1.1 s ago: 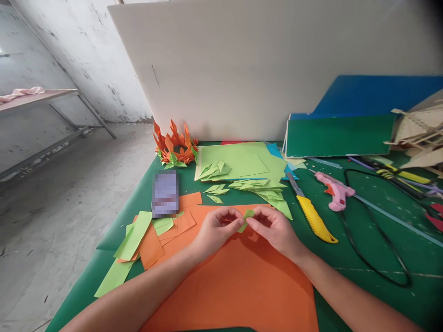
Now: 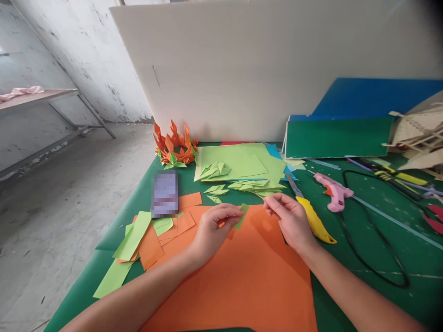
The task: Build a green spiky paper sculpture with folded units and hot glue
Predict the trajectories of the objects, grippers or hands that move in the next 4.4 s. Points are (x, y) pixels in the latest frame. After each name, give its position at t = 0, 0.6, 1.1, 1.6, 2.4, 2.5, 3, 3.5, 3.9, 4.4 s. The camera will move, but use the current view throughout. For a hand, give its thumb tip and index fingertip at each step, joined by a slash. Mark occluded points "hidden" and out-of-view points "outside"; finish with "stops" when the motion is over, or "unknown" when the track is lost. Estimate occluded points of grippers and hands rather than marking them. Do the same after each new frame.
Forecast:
left hand: (239, 217)/(245, 217) (244, 220)/(247, 216) (238, 212)/(242, 210) (245, 219)/(239, 215) (234, 221)/(243, 221) (236, 222)/(243, 223) (235, 225)/(243, 223) (237, 228)/(243, 226) (236, 228)/(244, 224) (233, 239)/(237, 241)
right hand: (267, 199)/(266, 204) (243, 223)/(250, 233) (252, 218)/(249, 206) (250, 221)/(242, 208) (245, 225)/(244, 226) (245, 225)/(246, 228) (246, 224)/(249, 229) (247, 225)/(248, 227) (247, 232)/(244, 235) (248, 232)/(243, 234)

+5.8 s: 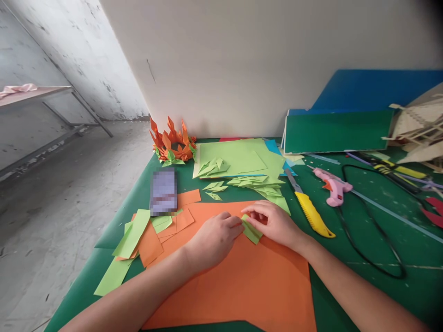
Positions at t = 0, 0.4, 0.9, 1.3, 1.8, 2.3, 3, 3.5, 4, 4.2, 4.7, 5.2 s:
right hand: (247, 217)/(243, 215) (249, 216)/(241, 214) (250, 216)/(242, 215) (249, 217)/(244, 217) (248, 217)/(244, 219) (248, 215)/(245, 218) (251, 221)/(247, 226) (251, 222)/(244, 225) (258, 221)/(246, 226) (260, 218)/(248, 226) (253, 219)/(247, 220) (253, 222)/(251, 221)

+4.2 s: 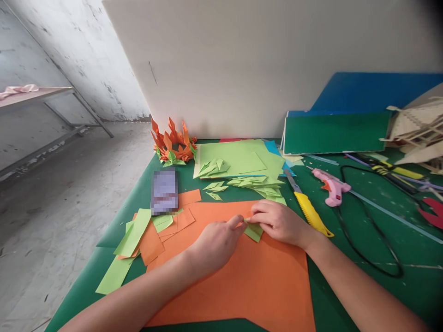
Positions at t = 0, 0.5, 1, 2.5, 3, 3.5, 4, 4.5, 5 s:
right hand: (260, 218)/(248, 225) (253, 219)/(247, 220) stops

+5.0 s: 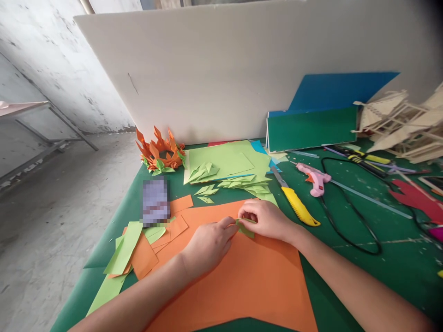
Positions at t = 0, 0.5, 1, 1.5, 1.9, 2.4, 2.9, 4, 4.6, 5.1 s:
left hand: (226, 237)/(237, 235) (225, 236)/(236, 235) (226, 234)/(236, 235) (226, 236)/(235, 235) (225, 240)/(234, 236) (225, 240)/(235, 236) (226, 238)/(234, 236) (239, 238)/(248, 240) (238, 240)/(244, 247) (237, 240)/(247, 244)
right hand: (244, 220)/(243, 222) (243, 219)/(241, 222) (243, 222)/(242, 226) (242, 223)/(243, 227) (244, 222)/(247, 228) (247, 222)/(252, 230) (263, 222)/(263, 230) (255, 236)/(249, 240) (253, 230)/(254, 232) (253, 229)/(254, 232)

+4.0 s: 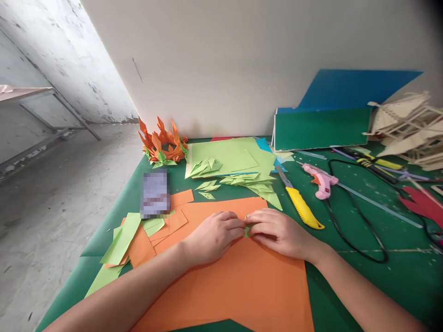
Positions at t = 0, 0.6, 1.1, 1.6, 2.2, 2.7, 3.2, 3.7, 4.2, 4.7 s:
small folded green paper piece: (247, 230) (246, 225) (247, 224) (247, 227) (251, 223) (250, 220) (248, 219) stops
left hand: (239, 236)/(248, 239) (238, 237)/(243, 245) (237, 237)/(246, 242) (238, 238)/(243, 245) (237, 237)/(244, 243) (235, 241)/(258, 238) (246, 246)/(259, 238) (255, 258)/(257, 239) (256, 262)/(258, 238) (254, 258)/(258, 236)
right hand: (256, 235)/(249, 239) (253, 228)/(255, 231) (254, 228)/(254, 231) (255, 227)/(254, 228) (269, 216)/(263, 219) (260, 216)/(257, 218) (259, 216)/(259, 220) (258, 215)/(258, 220) (256, 217)/(254, 222) (256, 220)/(253, 225)

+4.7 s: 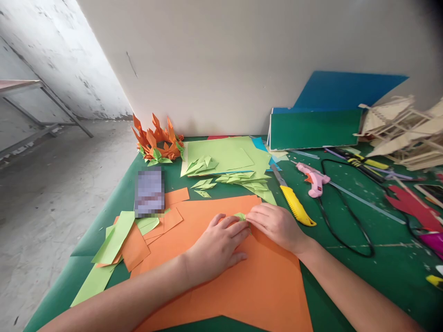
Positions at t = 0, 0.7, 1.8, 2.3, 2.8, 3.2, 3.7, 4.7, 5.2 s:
left hand: (248, 256)/(252, 234) (247, 255)/(250, 233) (244, 240)/(245, 224) (223, 227)/(242, 227) (229, 229)/(245, 229) (231, 230)/(245, 230) (182, 175)/(177, 167) (227, 228)/(243, 227) (231, 229)/(245, 228)
right hand: (250, 218)/(247, 223) (251, 216)/(246, 220) (250, 229)/(246, 222) (258, 218)/(242, 221) (255, 226)/(250, 228) stops

